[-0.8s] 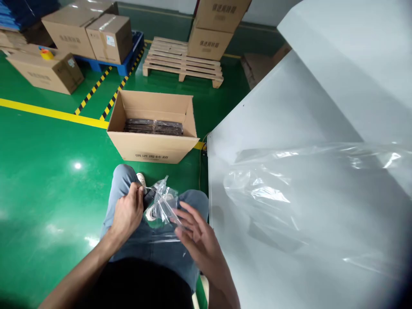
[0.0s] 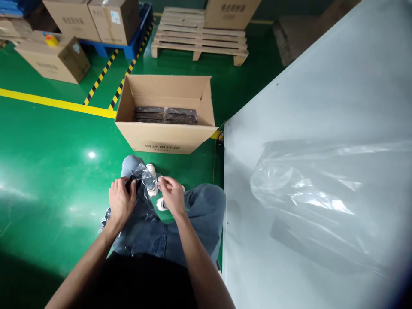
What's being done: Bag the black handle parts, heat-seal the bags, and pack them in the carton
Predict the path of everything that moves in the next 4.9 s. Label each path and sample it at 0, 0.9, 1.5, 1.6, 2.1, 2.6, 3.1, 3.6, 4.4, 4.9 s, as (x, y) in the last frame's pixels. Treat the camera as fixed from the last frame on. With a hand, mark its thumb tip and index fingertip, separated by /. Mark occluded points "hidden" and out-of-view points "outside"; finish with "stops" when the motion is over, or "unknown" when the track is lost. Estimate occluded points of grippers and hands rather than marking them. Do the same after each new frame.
black handle part in clear plastic bag: (133, 189) (131, 194) (132, 192) (130, 193) (125, 194) (125, 193) (130, 191) (129, 190) (137, 186) (143, 165)
left hand: (134, 179)/(129, 178) (124, 164)/(126, 166) (129, 161)/(129, 164) (131, 161)/(131, 163) (133, 153)/(129, 159) (112, 191)/(113, 182) (102, 181)/(101, 179) (105, 180)/(105, 183) (115, 202)/(119, 190) (119, 178)/(120, 171)
right hand: (158, 176)/(157, 177) (167, 179)/(169, 181) (157, 176)/(172, 164) (143, 173)/(156, 156) (144, 175)/(148, 170) (147, 175)/(151, 175) (152, 174)/(153, 173) (151, 174)/(152, 168) (156, 168)/(158, 156) (171, 147)/(174, 136)

